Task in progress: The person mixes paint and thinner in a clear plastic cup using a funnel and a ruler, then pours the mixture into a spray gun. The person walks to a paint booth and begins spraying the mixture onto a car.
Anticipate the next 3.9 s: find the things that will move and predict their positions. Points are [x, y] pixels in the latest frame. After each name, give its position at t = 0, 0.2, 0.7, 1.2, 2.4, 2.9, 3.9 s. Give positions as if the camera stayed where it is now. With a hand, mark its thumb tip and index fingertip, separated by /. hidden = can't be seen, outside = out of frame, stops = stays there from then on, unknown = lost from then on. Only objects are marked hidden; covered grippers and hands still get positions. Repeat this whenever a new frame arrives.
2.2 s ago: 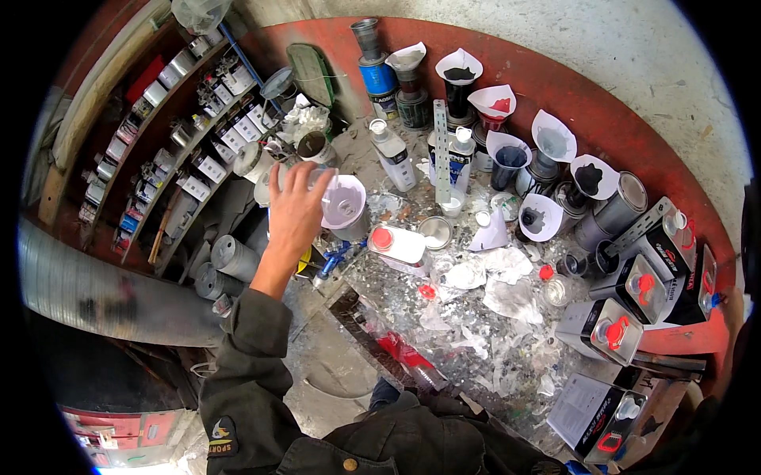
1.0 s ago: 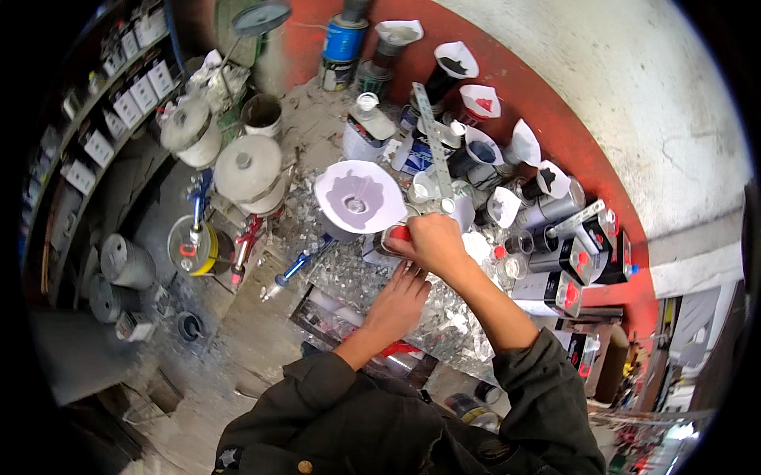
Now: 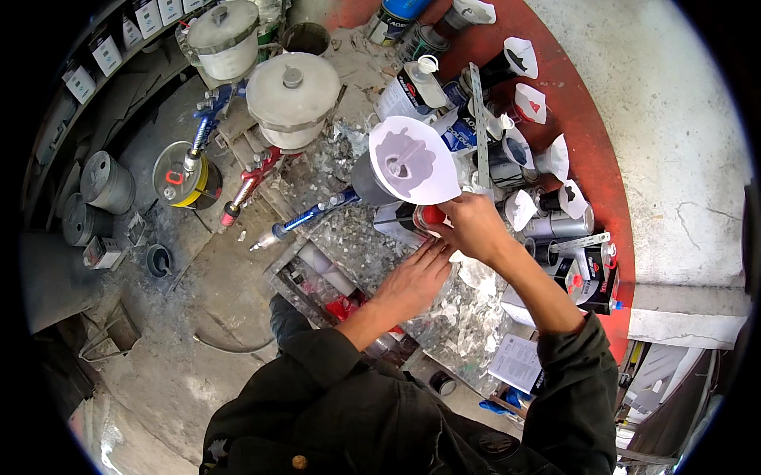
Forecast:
clear plastic cup: hidden hidden hidden hidden hidden [394, 310] [442, 268]
Bonanza metal thinner can: [400, 221] [400, 221] [400, 221] [400, 221] [400, 221] [400, 221] [517, 306]
red screw cap: [433, 215] [434, 214] [434, 215] [434, 215] [481, 209] [463, 301] hidden
left hand: [431, 284]/[446, 263] [431, 285]/[447, 263] [436, 280]/[448, 264] [432, 290]/[449, 263] [427, 296]/[444, 269] [389, 327]/[396, 286] [436, 299]/[444, 242]
right hand: [430, 226]/[438, 209] [435, 227]/[440, 209] [438, 224]/[440, 208] [437, 225]/[440, 209] [480, 223]/[484, 201] [455, 304]/[474, 294] [510, 323]/[541, 304]

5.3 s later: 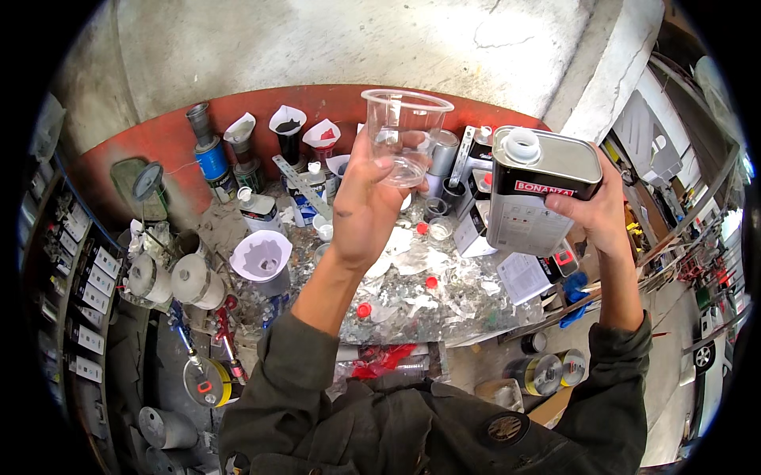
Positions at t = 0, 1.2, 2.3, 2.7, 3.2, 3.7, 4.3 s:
clear plastic cup: [403, 135] [376, 128] [381, 132] stops
Bonanza metal thinner can: [537, 192] [517, 148] [510, 131] [508, 125] [503, 124] [500, 114] [506, 115]
left hand: [384, 160]/[394, 113] [349, 152]/[367, 102] [353, 156]/[372, 104] [346, 148]/[373, 103] [347, 156]/[370, 112] [352, 159]/[371, 112] [353, 155]/[373, 112]
right hand: [548, 203]/[557, 151] [532, 154]/[533, 99] unknown

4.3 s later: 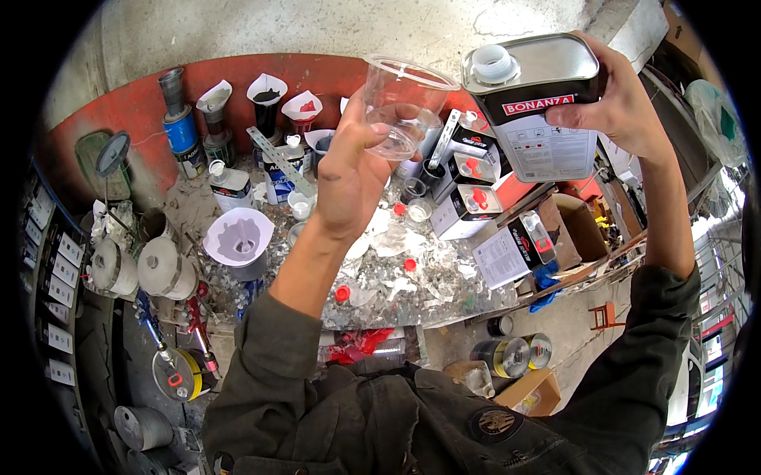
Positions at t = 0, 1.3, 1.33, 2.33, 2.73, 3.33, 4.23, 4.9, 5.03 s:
clear plastic cup: [402, 107] [397, 114] [396, 114] [397, 114] [398, 114] [397, 114] [382, 131] [197, 250] [201, 248]
Bonanza metal thinner can: [537, 107] [534, 96] [534, 95] [537, 96] [539, 96] [538, 97] [520, 122] [441, 235] [434, 246]
left hand: [377, 125]/[394, 81] [371, 134]/[386, 87] [371, 133]/[386, 87] [372, 132]/[389, 86] [373, 132]/[390, 86] [372, 131]/[390, 85] [362, 160]/[368, 104] [204, 276]/[181, 235] [201, 274]/[185, 230]
right hand: [554, 120]/[542, 53] [550, 111]/[523, 26] [550, 111]/[522, 27] [554, 112]/[526, 38] [555, 111]/[530, 34] [556, 113]/[528, 33] [542, 122]/[530, 64] [455, 250]/[460, 204] [444, 261]/[448, 218]

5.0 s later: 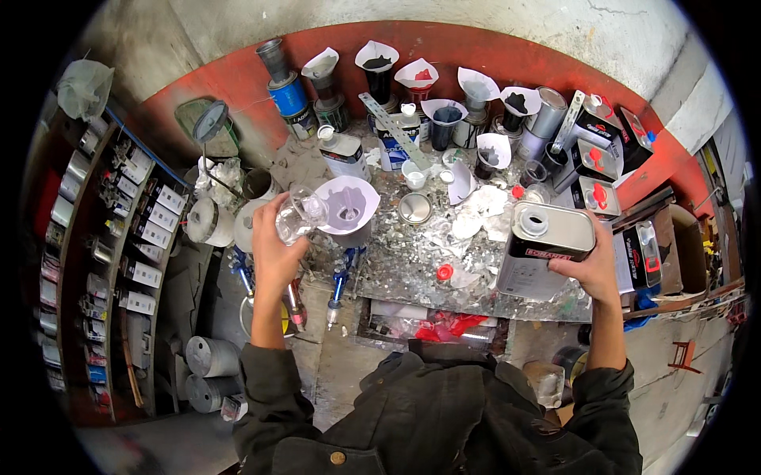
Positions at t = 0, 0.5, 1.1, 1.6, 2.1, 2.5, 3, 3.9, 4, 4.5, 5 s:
clear plastic cup: [301, 214] [307, 204] [327, 193] [327, 193] [315, 190] [293, 211] [382, 268] [510, 328] stops
Bonanza metal thinner can: [543, 249] [535, 257] [489, 258] [485, 265] stops
red screw cap: [518, 254] [518, 254] [518, 254] [518, 254] [516, 255] [523, 254] [541, 243] [479, 247] [479, 245] [481, 244] [469, 243]
left hand: [298, 238]/[285, 196] [291, 222]/[304, 184] [322, 208]/[345, 185] [313, 208]/[338, 185] [299, 208]/[327, 182] [302, 234]/[287, 195] [398, 292]/[379, 248] [493, 331]/[513, 304] [492, 330]/[513, 304] [490, 325]/[512, 303] [490, 324]/[513, 304]
right hand: [551, 266]/[565, 218] [536, 273]/[551, 230] [483, 270]/[509, 249] [487, 294]/[511, 260] [505, 267]/[523, 250] [514, 258]/[525, 251] [536, 257]/[541, 239] [498, 260]/[501, 246] [497, 257]/[503, 244] [502, 258]/[512, 241] [495, 254]/[512, 241]

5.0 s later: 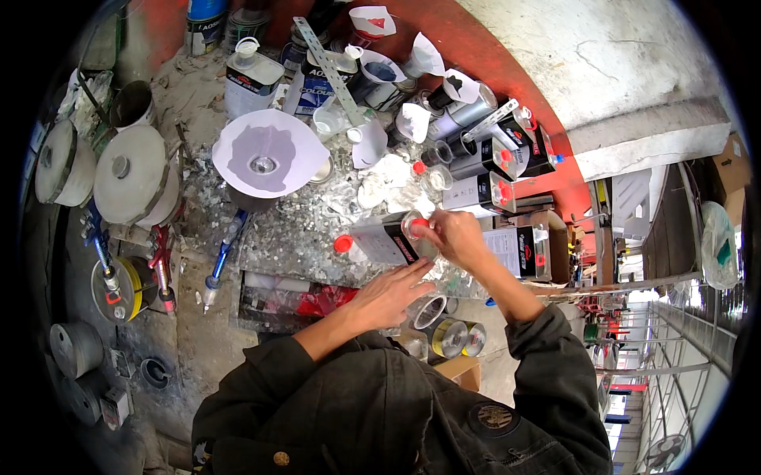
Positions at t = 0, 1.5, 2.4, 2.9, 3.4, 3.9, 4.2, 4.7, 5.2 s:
clear plastic cup: [424, 311] [359, 260] [357, 265] [257, 90] [305, 36] [338, 39] [326, 55] [193, 168] [321, 278]
Bonanza metal thinner can: [390, 239] [516, 191] [559, 133] [566, 137] stops
red screw cap: [420, 226] [551, 162] [583, 117] [587, 122] stops
left hand: [403, 305]/[431, 287] [372, 281]/[353, 230] [379, 272]/[331, 239] [207, 130]/[285, 65] [227, 28]/[351, 9] [272, 31]/[379, 15] [254, 55]/[371, 22] [206, 211]/[178, 152] [343, 302]/[319, 257]
right hand: [416, 234]/[431, 222] [536, 196]/[539, 181] [575, 127]/[590, 133] [574, 164]/[582, 155] [604, 207]/[615, 196] [607, 207]/[615, 195] [590, 203]/[595, 192] [502, 187]/[500, 181] [351, 93]/[346, 108]

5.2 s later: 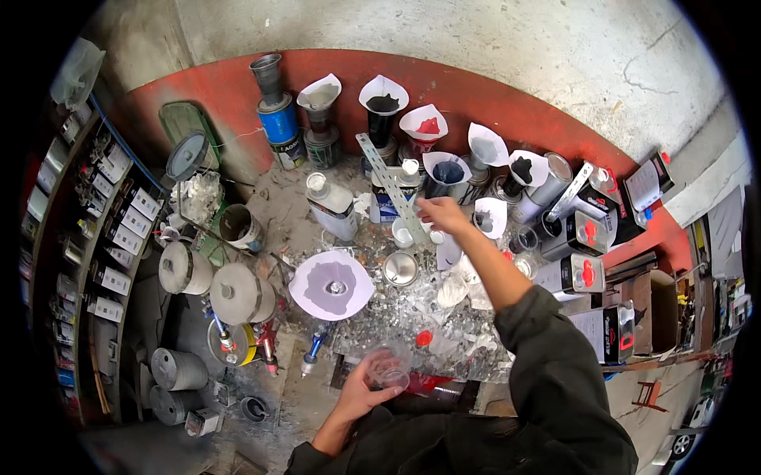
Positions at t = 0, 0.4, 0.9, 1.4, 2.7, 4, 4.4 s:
clear plastic cup: [386, 369] [382, 370] [484, 336] [534, 337] hidden hidden hidden
perforated metal mixing ruler: [392, 190] [405, 185] [620, 367] [606, 439] [512, 311] [369, 265] [369, 267]
white paper funnel with grey stain: [332, 285] [332, 285] [332, 285] [332, 285] [330, 274] [292, 260] [296, 263]
left hand: [400, 389]/[389, 352] [394, 391]/[383, 355] [482, 356]/[487, 323] [526, 349]/[534, 321] [293, 286]/[297, 278] [258, 292]/[261, 280] [262, 294]/[265, 281]
right hand: [418, 202]/[419, 214] [418, 232]/[414, 231] [631, 363]/[607, 360] [634, 459]/[626, 447] [549, 298]/[541, 291] [363, 275]/[379, 277] [366, 277]/[369, 272]

